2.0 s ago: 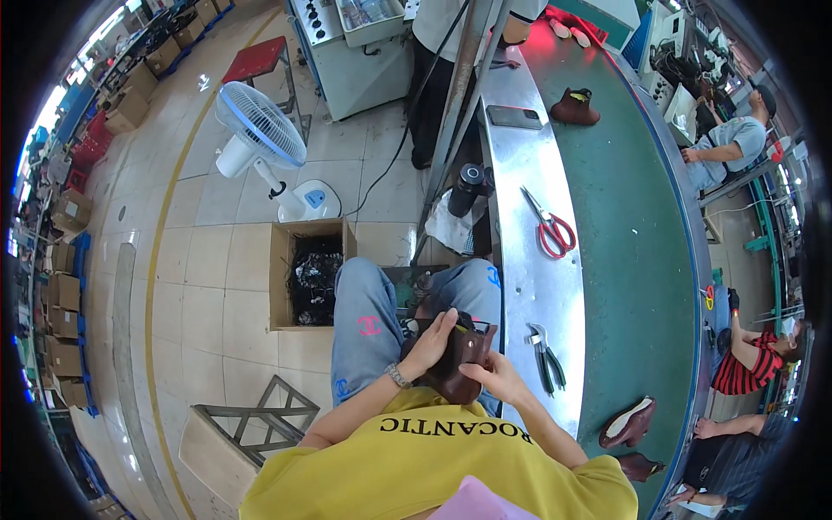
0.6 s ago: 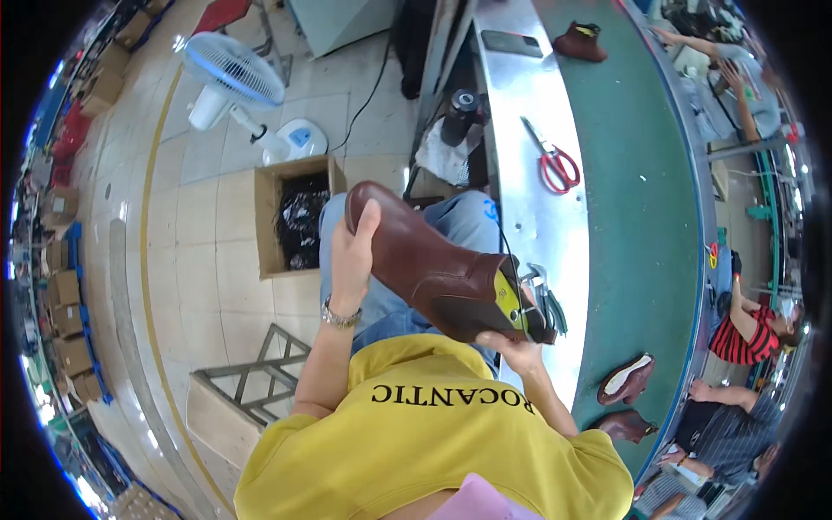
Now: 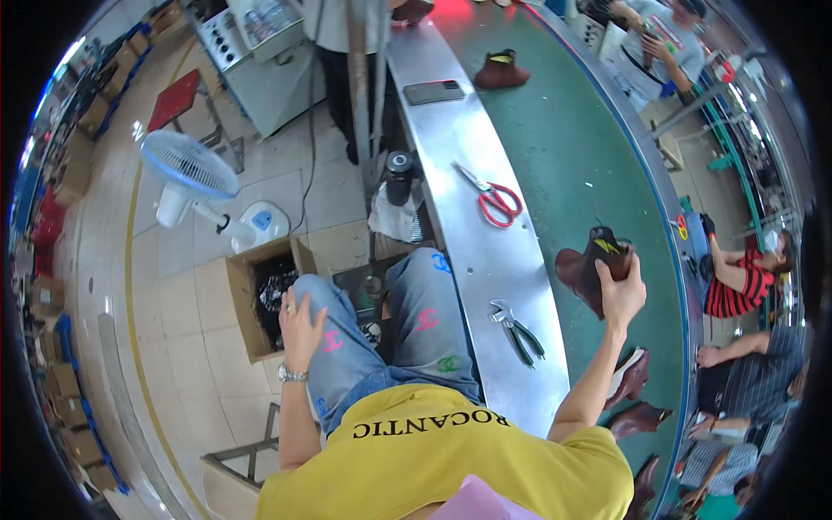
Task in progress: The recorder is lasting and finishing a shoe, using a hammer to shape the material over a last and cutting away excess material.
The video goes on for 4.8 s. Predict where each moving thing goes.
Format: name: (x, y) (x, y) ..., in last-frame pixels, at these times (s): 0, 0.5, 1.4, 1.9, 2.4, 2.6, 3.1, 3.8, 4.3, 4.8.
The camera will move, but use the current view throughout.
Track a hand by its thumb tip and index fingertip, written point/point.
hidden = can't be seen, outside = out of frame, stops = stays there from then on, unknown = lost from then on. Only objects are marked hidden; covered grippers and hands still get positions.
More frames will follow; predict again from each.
brown leather ankle boot: (593, 272) (604, 252) hidden hidden hidden (586, 271) hidden hidden hidden hidden
brown leather ankle boot: (501, 73) (501, 73) (493, 73) (511, 79) (551, 127) (556, 161) (405, 310) (391, 347) (390, 351) (383, 371)
left hand: (323, 311)/(306, 291) (329, 297)/(312, 277) (339, 290)/(321, 272) (344, 287)/(328, 266) (344, 285)/(322, 266) (366, 271)/(335, 240) (417, 354)/(395, 268) (391, 394)/(383, 323) (375, 355)/(369, 330) (361, 374)/(354, 350)
right hand: (601, 263)/(628, 251) (623, 228)/(652, 227) (505, 88)/(515, 71) (519, 88)/(530, 87) (576, 101)/(580, 111) (596, 113)/(599, 127) (418, 233)/(428, 238) (395, 295)/(399, 298) (392, 341)/(398, 315) (380, 379)/(376, 363)

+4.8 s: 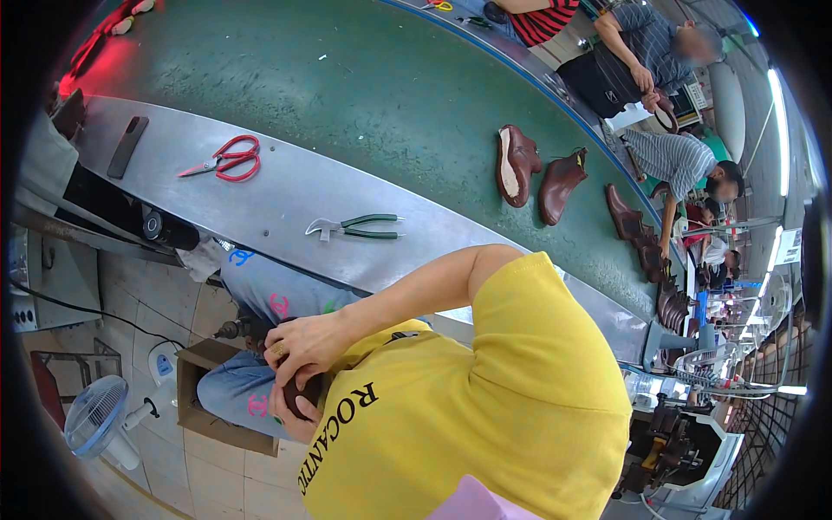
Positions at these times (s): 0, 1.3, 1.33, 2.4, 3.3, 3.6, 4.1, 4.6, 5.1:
brown leather ankle boot: (300, 380) (278, 363) (278, 364) (292, 343) (271, 366) (282, 366) (290, 374) (284, 372) (296, 376)
green-handled lasting pliers: (351, 227) (351, 227) (351, 227) (351, 227) (339, 288) (328, 348) (320, 356) stops
left hand: (295, 398)/(275, 387) (252, 349)/(245, 339) (254, 350)/(246, 341) (281, 324)/(260, 331) (241, 358)/(247, 343) (257, 356)/(257, 343) (271, 362)/(267, 351) (257, 361)/(259, 347) (267, 372)/(270, 353)
right hand: (305, 389)/(287, 384) (283, 367)/(228, 320) (287, 367)/(237, 324) (310, 351)/(292, 327) (323, 282)/(320, 283) (309, 358)/(319, 351) (323, 374)/(318, 349) (317, 379)/(310, 352) (318, 382)/(325, 356)

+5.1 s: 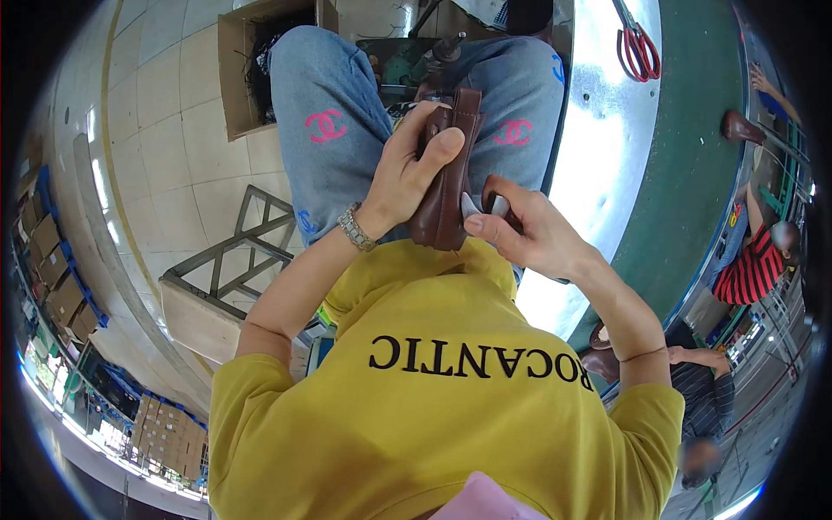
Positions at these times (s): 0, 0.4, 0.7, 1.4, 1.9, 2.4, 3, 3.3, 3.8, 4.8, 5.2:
brown leather ankle boot: (445, 175) (446, 166) (450, 149) (446, 164) (446, 148) (448, 134) (462, 122) (463, 147) (487, 196) (466, 111) (385, 114)
green-handled lasting pliers: (493, 214) (492, 211) (496, 202) (496, 199) (497, 192) (517, 228) (560, 225) (586, 168) (591, 170) (604, 176) (575, 173)
left hand: (454, 136)/(451, 121) (456, 120)/(454, 119) (457, 96)/(458, 105) (448, 106)/(453, 120) (446, 91)/(462, 100) (441, 67)/(468, 80) (450, 196)/(448, 86) (441, 214)/(455, 102) (432, 248)/(500, 167) (426, 165)/(444, 117) (387, 94)/(374, 90)
right hand: (467, 224)/(486, 212) (464, 216)/(491, 207) (468, 204)/(509, 188) (469, 198)/(491, 198) (471, 179)/(503, 183) (498, 180)/(497, 200) (526, 197)/(539, 171) (571, 176)/(593, 148) (545, 196)/(560, 163) (587, 157)/(615, 123) (548, 202)/(584, 178)

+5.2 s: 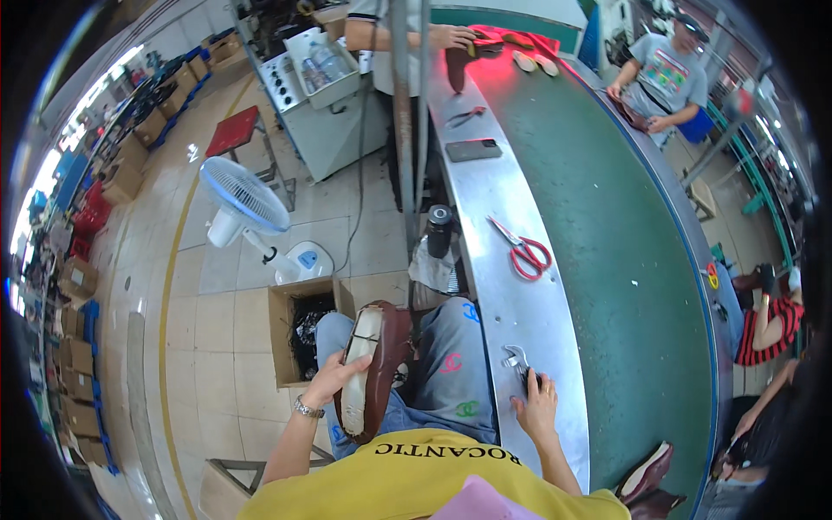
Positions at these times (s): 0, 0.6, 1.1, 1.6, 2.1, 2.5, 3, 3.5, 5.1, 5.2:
brown leather ankle boot: (372, 369) (399, 364) stops
green-handled lasting pliers: (523, 372) (516, 388) (432, 348) (432, 344) (421, 301) (417, 275) (419, 297) (429, 333) (412, 303) (419, 281)
left hand: (368, 357)/(367, 357) (396, 350)/(384, 337) (388, 309)/(389, 298) (388, 309)/(393, 298) (397, 299)/(400, 290) (396, 299)/(400, 294) (390, 306)/(394, 295) (385, 306)/(392, 296) (383, 311)/(381, 304) (383, 310)/(380, 303)
right hand: (514, 402)/(534, 372) (504, 397)/(516, 385) (433, 366)/(440, 334) (435, 357)/(437, 320) (406, 310)/(417, 291) (420, 306)/(413, 295) (417, 310)/(417, 278) (430, 344)/(434, 319) (431, 322)/(418, 274) (427, 314)/(434, 259)

